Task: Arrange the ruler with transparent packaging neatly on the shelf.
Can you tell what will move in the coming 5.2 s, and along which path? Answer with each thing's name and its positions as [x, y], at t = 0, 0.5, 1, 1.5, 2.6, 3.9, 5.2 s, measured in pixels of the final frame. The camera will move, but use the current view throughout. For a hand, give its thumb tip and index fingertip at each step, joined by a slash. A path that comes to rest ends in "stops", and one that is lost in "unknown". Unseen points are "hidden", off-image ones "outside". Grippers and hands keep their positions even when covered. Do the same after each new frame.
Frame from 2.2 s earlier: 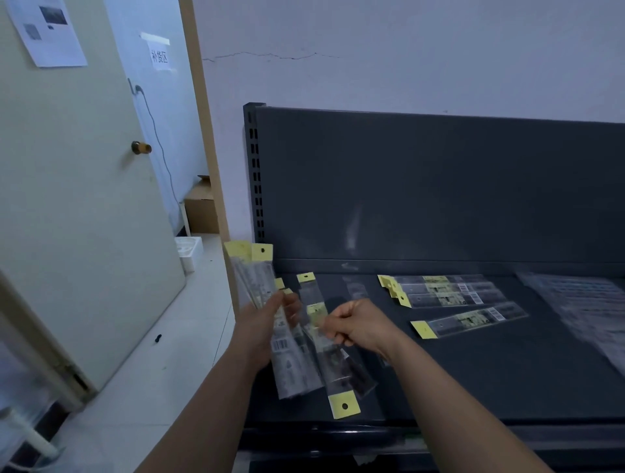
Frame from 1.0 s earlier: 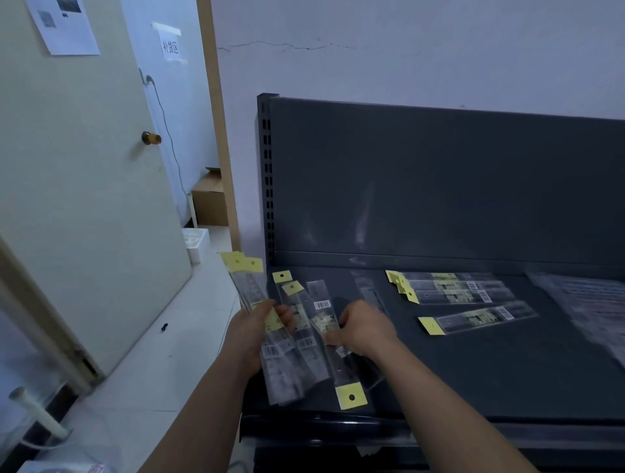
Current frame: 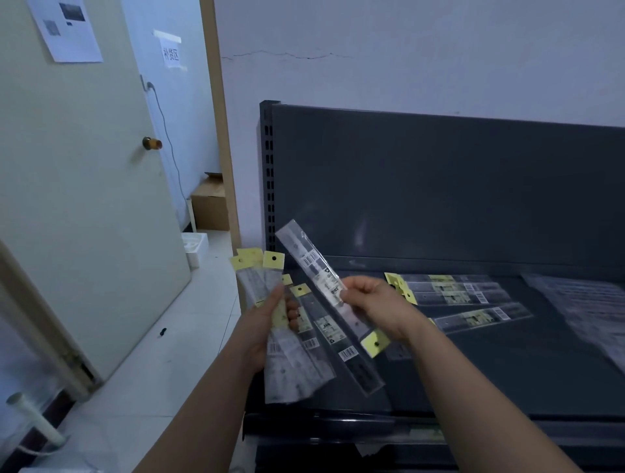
bunch of clear-packaged rulers with yellow tabs: [278, 327] [269, 328] [277, 339] [263, 338] [256, 344] [313, 332] [483, 322]
clear-packaged ruler with yellow tab: [330, 287] [322, 300] [321, 317] hidden hidden hidden hidden
clear-packaged ruler with yellow tab: [336, 337] [336, 337] [336, 337] [333, 337] [295, 319] hidden hidden
left hand: [286, 284]/[296, 300] [295, 313]/[294, 308] [302, 303]/[308, 318] [275, 323]/[281, 319] [263, 333]/[273, 324] [299, 324]/[296, 301] [467, 328]/[445, 303]
right hand: [337, 295]/[329, 294] [342, 284]/[343, 269] [334, 298]/[340, 265] [332, 343]/[344, 326] [299, 338]/[316, 328] [340, 351]/[339, 320] [516, 328]/[492, 292]

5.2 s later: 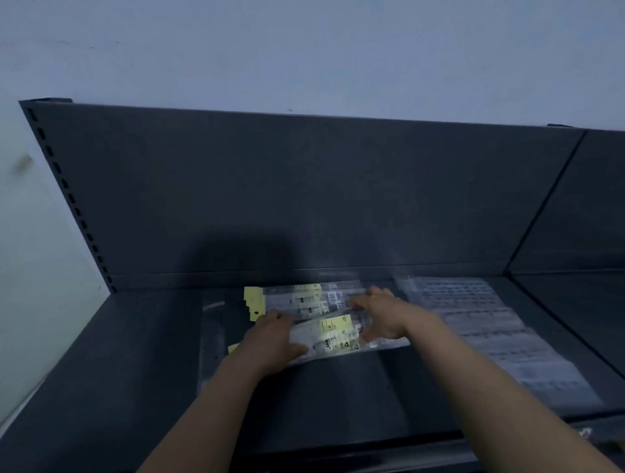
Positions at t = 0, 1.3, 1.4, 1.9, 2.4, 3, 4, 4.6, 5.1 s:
bunch of clear-packaged rulers with yellow tabs: [330, 335] [323, 322] [322, 321] [326, 323] [323, 326] [325, 330] [327, 334] stops
left hand: [307, 346]/[296, 318] [302, 331]/[291, 310] [300, 331]/[291, 311] [291, 333]/[286, 305] [286, 340]/[284, 315] [291, 343]/[289, 308] [289, 342]/[282, 328] [288, 343]/[283, 330] [288, 347]/[291, 334]
right hand: [359, 340]/[347, 301] [351, 335]/[349, 308] [350, 334]/[349, 309] [351, 330]/[353, 308] [357, 335]/[361, 306] [361, 341]/[365, 298] [365, 362]/[368, 323] [368, 340]/[376, 325] [377, 347]/[376, 339]

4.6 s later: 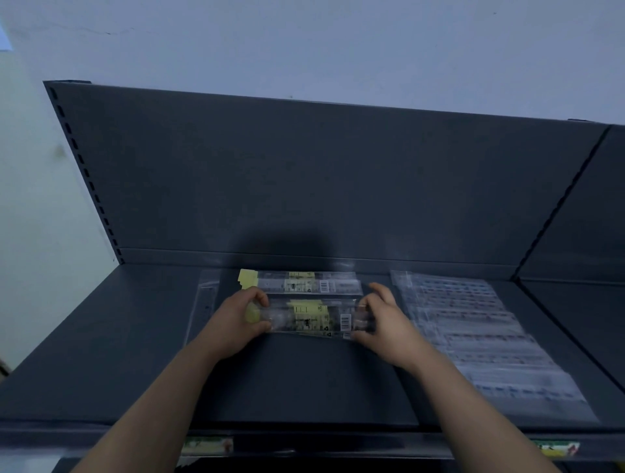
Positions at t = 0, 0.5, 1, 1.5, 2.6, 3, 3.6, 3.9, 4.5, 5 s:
bunch of clear-packaged rulers with yellow tabs: [309, 318] [311, 320] [308, 313] [308, 312] [300, 295] [299, 300] [300, 315] [303, 321] stops
left hand: [271, 323]/[267, 310] [272, 328]/[275, 315] [269, 333]/[274, 322] [270, 332]/[277, 321] [263, 290]/[267, 265] [274, 304]/[267, 276] [278, 339]/[264, 294] [288, 300]/[270, 274] [288, 298]/[277, 285] [290, 313]/[266, 286]
right hand: [351, 329]/[360, 315] [359, 337]/[358, 329] [351, 334]/[346, 315] [356, 317]/[356, 318] [330, 301]/[332, 272] [320, 312]/[332, 275] [320, 333]/[331, 296] [321, 314]/[346, 273] [324, 307]/[344, 278] [328, 319]/[355, 288]

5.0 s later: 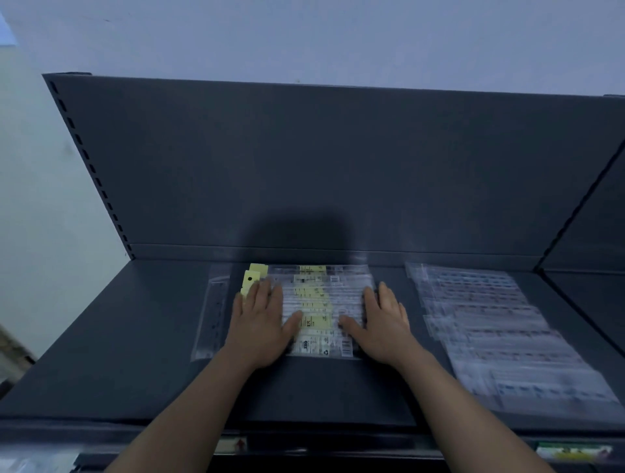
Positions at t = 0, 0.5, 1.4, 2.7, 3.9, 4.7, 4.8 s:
ruler in plain transparent sleeve: [211, 316] [198, 309] [244, 314] outside hidden hidden hidden
left hand: [301, 309]/[276, 281] [199, 326]/[195, 314] [252, 338]/[258, 315] [490, 381]/[486, 381] [473, 335]/[442, 302] [448, 290]/[411, 263] [446, 291]/[415, 264]
right hand: [341, 314]/[368, 282] [314, 317]/[338, 285] [333, 340]/[353, 308] [594, 393]/[587, 389] [538, 331]/[540, 305] [505, 293]/[514, 270] [503, 292]/[509, 268]

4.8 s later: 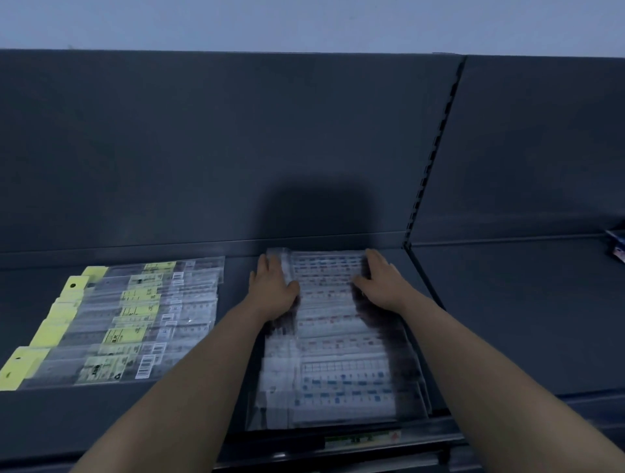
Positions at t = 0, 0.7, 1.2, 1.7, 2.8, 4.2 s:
bunch of clear-packaged rulers with yellow tabs: [127, 332] [127, 332] [127, 332] [127, 333] [117, 353] [87, 355]
left hand: [296, 279]/[270, 251] [287, 337]/[290, 300] [276, 354]/[259, 314] [121, 328]/[121, 298] [91, 320]/[69, 288] [148, 280]/[161, 261]
right hand: [354, 274]/[369, 247] [371, 319]/[383, 286] [360, 343]/[372, 300] [198, 324]/[215, 285] [150, 322]/[194, 280] [227, 304]/[236, 290]

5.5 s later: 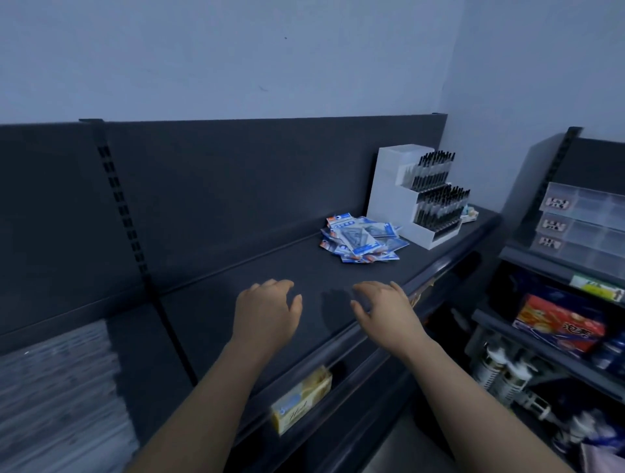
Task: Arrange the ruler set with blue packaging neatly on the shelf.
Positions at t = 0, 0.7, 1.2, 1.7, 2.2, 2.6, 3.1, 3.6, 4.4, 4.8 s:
blue ruler set packet: [357, 239] [355, 227] [340, 228] [330, 250] [321, 253] [298, 267] [278, 271] [283, 270] [289, 277] [288, 276]
blue ruler set packet: hidden hidden [370, 223] [357, 227] [320, 246] [296, 255] [276, 261] [281, 268] [290, 273] [287, 272]
blue ruler set packet: hidden hidden hidden hidden [355, 225] [353, 223] [295, 244] [284, 263] [289, 269] [286, 269]
blue ruler set packet: hidden hidden hidden hidden hidden hidden hidden [372, 238] [289, 267] [283, 266]
blue ruler set packet: hidden hidden hidden hidden hidden hidden hidden hidden [355, 244] [326, 251]
left hand: [299, 291]/[291, 278] [325, 253]/[318, 247] [324, 239]/[298, 231] [306, 250]/[301, 245] [285, 242]/[294, 244] [270, 264]/[261, 255] [247, 271]/[246, 263] [268, 263]/[257, 259] [258, 269]/[255, 263] [256, 266]/[254, 259]
right hand: [353, 299]/[350, 285] [361, 242]/[367, 237] [355, 243]/[349, 236] [363, 239]/[364, 231] [331, 253]/[321, 240] [328, 243]/[323, 228] [297, 245]/[299, 249] [303, 263]/[294, 263] [338, 249]/[339, 256] [298, 252]/[291, 257]

